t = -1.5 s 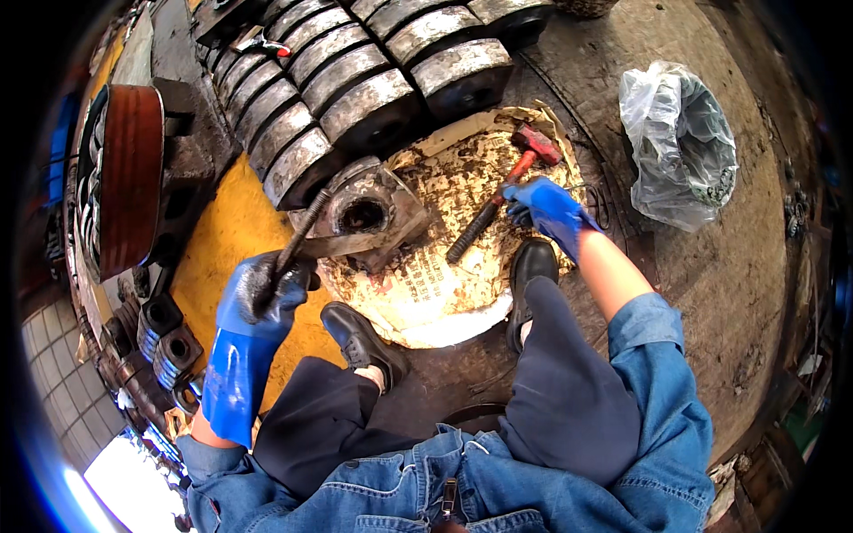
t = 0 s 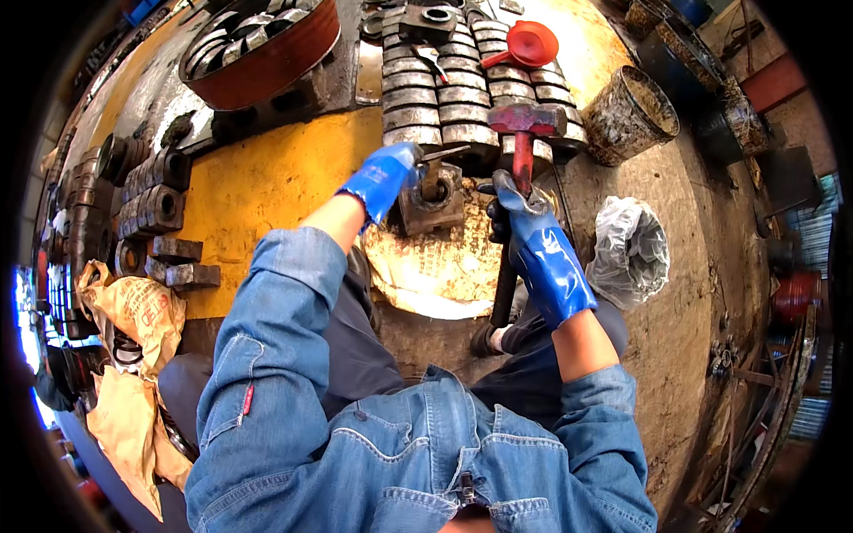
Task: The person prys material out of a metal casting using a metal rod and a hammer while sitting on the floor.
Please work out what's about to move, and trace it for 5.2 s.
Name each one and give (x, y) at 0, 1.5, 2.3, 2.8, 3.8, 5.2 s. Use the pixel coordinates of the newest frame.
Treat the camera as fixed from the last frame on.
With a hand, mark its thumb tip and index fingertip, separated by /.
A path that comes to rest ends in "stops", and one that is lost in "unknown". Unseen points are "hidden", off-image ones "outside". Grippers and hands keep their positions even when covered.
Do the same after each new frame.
red-headed hammer with black grip: (521, 180) (511, 217) (454, 295) stops
metal rod and flat scraper blade: (435, 156) (432, 167) (445, 237) (484, 193) (466, 170) (483, 226)
left hand: (422, 170)/(415, 161) (424, 181)/(418, 169) (421, 245)/(423, 237) (371, 111)/(365, 108) (381, 135)/(372, 129) (381, 145)/(374, 138)
right hand: (499, 173)/(491, 188) (498, 218)/(497, 233) (456, 239)/(462, 211) (478, 205)/(478, 194) (471, 180)/(469, 168) (477, 229)/(471, 237)

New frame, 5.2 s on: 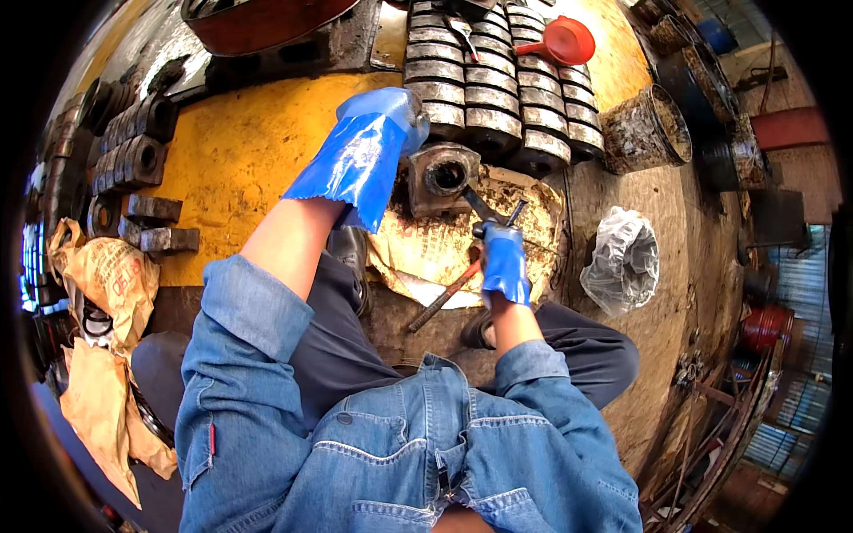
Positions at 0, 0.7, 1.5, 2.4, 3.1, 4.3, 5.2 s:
metal rod and flat scraper blade: (496, 220) (506, 214) (494, 220) (501, 176) (518, 182) (480, 150) (467, 177)
left hand: (418, 123)/(407, 112) (407, 125)/(395, 120) (405, 123)/(392, 114) (405, 114)/(390, 110) (414, 129)/(400, 121) (399, 122)/(387, 117) (404, 114)/(391, 111)
right hand: (490, 222)/(482, 229) (504, 217)/(496, 225) (495, 222)/(488, 229) (505, 190)/(499, 193) (528, 178)/(528, 186) (484, 154)/(481, 155) (464, 177)/(473, 177)

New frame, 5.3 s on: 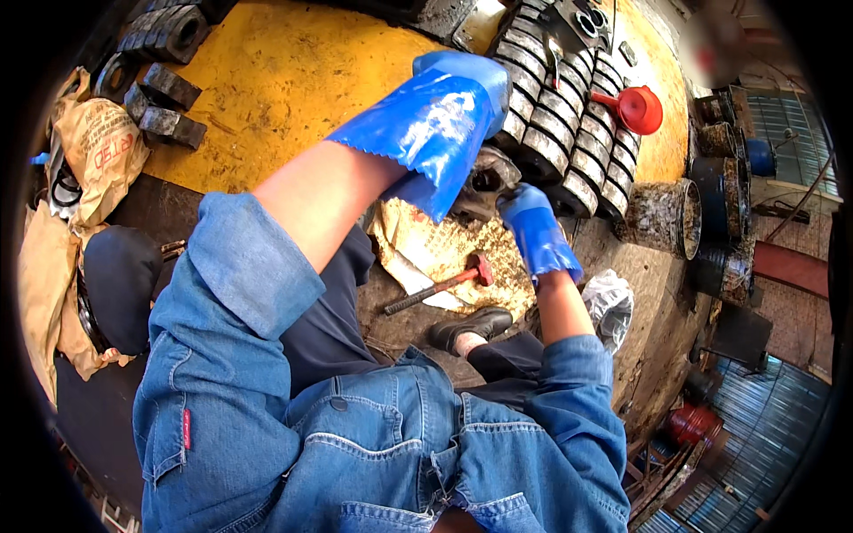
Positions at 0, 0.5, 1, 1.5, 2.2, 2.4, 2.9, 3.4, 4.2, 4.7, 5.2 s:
metal rod and flat scraper blade: (508, 195) (548, 204) (526, 197) (512, 201) (495, 209) (477, 213) (459, 224) (463, 227) (460, 225) (466, 235) (468, 230)
left hand: (486, 108)/(470, 99) (488, 109)/(474, 96) (493, 112)/(482, 103) (501, 112)/(483, 103) (510, 115)/(496, 103) (494, 120)/(479, 107) (494, 120)/(481, 109) (505, 122)/(488, 105) (502, 126)/(483, 112) (502, 132)/(490, 117) (507, 133)/(491, 116)
right hand: (498, 192)/(502, 198) (527, 213)/(523, 208) (508, 206)/(503, 203) (489, 208)/(489, 199) (472, 220)/(478, 211) (455, 226)/(470, 213) (457, 234)/(466, 224) (459, 243)/(469, 228) (458, 247)/(468, 231) (463, 263)/(473, 248) (471, 256)/(475, 240)

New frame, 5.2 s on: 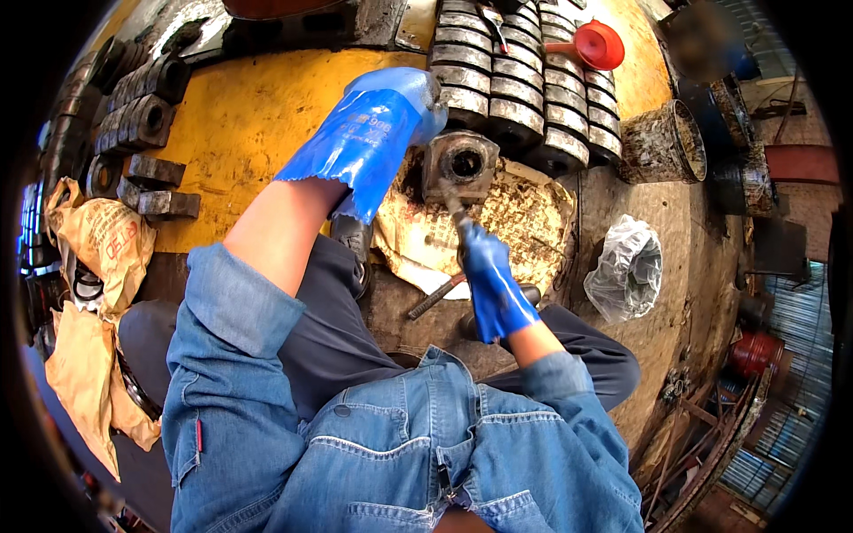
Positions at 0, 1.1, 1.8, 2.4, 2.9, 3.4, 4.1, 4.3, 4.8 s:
metal rod and flat scraper blade: (458, 216) (497, 228) (493, 218) (516, 207) (524, 182) (504, 147) (534, 165) (524, 177) (520, 181)
left hand: (440, 110)/(423, 100) (427, 115)/(414, 111) (423, 114)/(406, 104) (426, 118)/(408, 108) (433, 123)/(419, 116) (424, 111)/(412, 106) (429, 109)/(412, 107) (427, 115)/(413, 110) (423, 115)/(411, 111)
right hand: (469, 240)/(469, 223) (487, 231)/(484, 236) (490, 219)/(483, 228) (513, 213)/(506, 218) (515, 188)/(517, 182) (516, 164)/(514, 150) (529, 172)/(530, 167) (519, 185)/(521, 183) (523, 191)/(522, 184)

